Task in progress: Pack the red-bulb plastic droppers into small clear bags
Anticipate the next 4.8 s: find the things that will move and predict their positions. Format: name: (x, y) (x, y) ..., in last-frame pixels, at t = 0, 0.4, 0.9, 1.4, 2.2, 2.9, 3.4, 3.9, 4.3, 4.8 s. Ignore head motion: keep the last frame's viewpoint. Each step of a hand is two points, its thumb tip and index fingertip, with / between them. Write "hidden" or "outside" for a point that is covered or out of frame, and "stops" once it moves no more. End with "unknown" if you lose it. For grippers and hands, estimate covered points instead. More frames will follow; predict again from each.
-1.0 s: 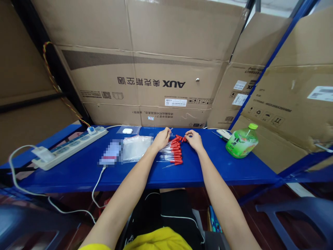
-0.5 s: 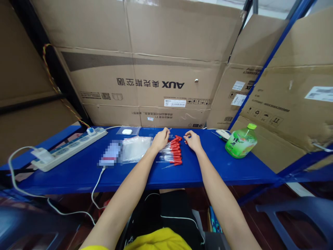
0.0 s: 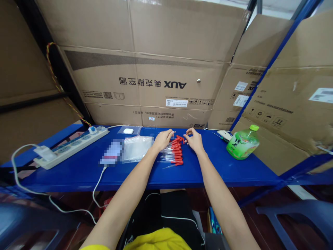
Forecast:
red-bulb plastic dropper: (188, 133) (179, 134) (178, 133) (177, 134) (183, 131) (178, 131) (177, 132) (177, 131) (177, 132) (176, 140)
left hand: (174, 132)/(174, 137) (176, 133)/(177, 136) (178, 134)/(179, 136) (177, 135)/(178, 136) (164, 121)/(171, 124) (161, 121)/(163, 129) (162, 122)/(165, 130) (164, 123)/(167, 130) (164, 123)/(168, 131) (165, 130)/(167, 130)
right hand: (183, 134)/(186, 134) (180, 135)/(179, 133) (180, 134)/(179, 133) (179, 135)/(178, 134) (182, 132)/(182, 131) (179, 133)/(178, 132) (179, 133)/(179, 133) (179, 133)/(178, 132) (179, 133)/(178, 134) (179, 136)/(179, 139)

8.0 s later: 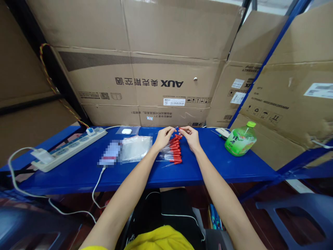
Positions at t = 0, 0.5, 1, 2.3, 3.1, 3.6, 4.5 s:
red-bulb plastic dropper: (180, 128) (177, 132) (176, 133) (176, 131) (175, 131) (175, 131) (173, 140)
left hand: (175, 129)/(177, 133) (175, 132)/(177, 134) (175, 133)/(177, 135) (159, 122)/(161, 130) (162, 124)/(163, 131) (159, 122)/(166, 126) (162, 138)/(165, 135)
right hand: (180, 130)/(181, 129) (179, 132)/(179, 131) (178, 134)/(178, 133) (176, 133)/(176, 132) (176, 132)/(176, 132) (178, 131)/(177, 132) (180, 139)/(177, 136)

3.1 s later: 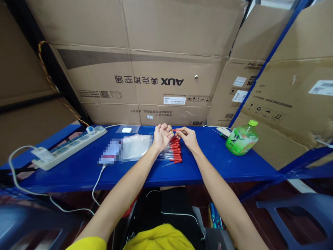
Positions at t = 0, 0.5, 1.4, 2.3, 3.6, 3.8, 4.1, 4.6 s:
red-bulb plastic dropper: (175, 130) (175, 130) (173, 139) (173, 139) hidden hidden hidden hidden
left hand: (162, 123)/(163, 130) (159, 121)/(166, 125) (162, 137)/(165, 134) (168, 129)/(169, 133) (176, 132)/(178, 133) stops
right hand: (176, 131)/(176, 131) (178, 130)/(177, 131) (180, 138)/(177, 135) (182, 136)/(178, 131) (179, 132)/(180, 131) stops

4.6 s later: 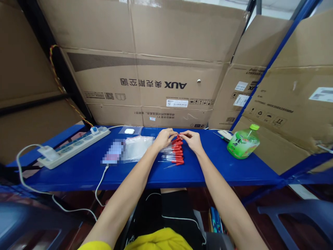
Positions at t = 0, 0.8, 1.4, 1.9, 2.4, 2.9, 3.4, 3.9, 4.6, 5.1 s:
left hand: (177, 135)/(179, 136) (177, 131)/(179, 132) (178, 131)/(179, 132) (178, 131)/(179, 133) (178, 133)/(179, 135) (164, 123)/(170, 126) (162, 121)/(163, 130) (163, 122)/(164, 130) stops

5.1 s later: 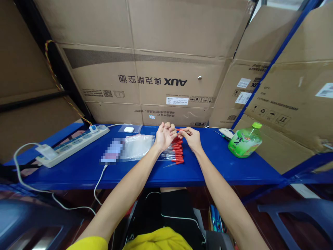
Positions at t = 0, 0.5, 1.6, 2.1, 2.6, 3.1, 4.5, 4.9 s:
red-bulb plastic dropper: (178, 129) (176, 138) (175, 140) (175, 140) hidden hidden hidden hidden
red-bulb plastic dropper: hidden hidden (187, 131) (185, 128) (181, 128) (180, 129) (180, 131) (178, 133)
left hand: (164, 121)/(166, 129) (163, 129)/(165, 128) (165, 135)/(167, 134) (174, 129)/(174, 133) (178, 129)/(178, 133) (178, 130)/(179, 133) (179, 132)/(180, 134) (178, 134)/(179, 136)
right hand: (180, 131)/(180, 131) (178, 137)/(179, 139) (185, 134)/(184, 132) (184, 128)/(187, 128) (182, 130)/(183, 128) (182, 130)/(182, 128) (181, 132)/(181, 131) (179, 135)/(179, 134)

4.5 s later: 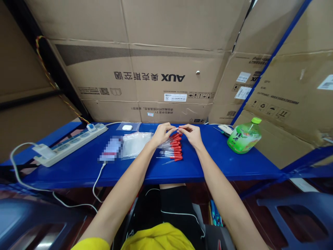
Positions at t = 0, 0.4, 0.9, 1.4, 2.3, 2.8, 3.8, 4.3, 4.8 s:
left hand: (177, 129)/(178, 131) (176, 131)/(177, 133) (174, 125)/(173, 125) (167, 117)/(171, 120) (161, 117)/(168, 121) (161, 118)/(165, 124) (159, 117)/(165, 125) (157, 117)/(167, 125) (157, 118)/(165, 126)

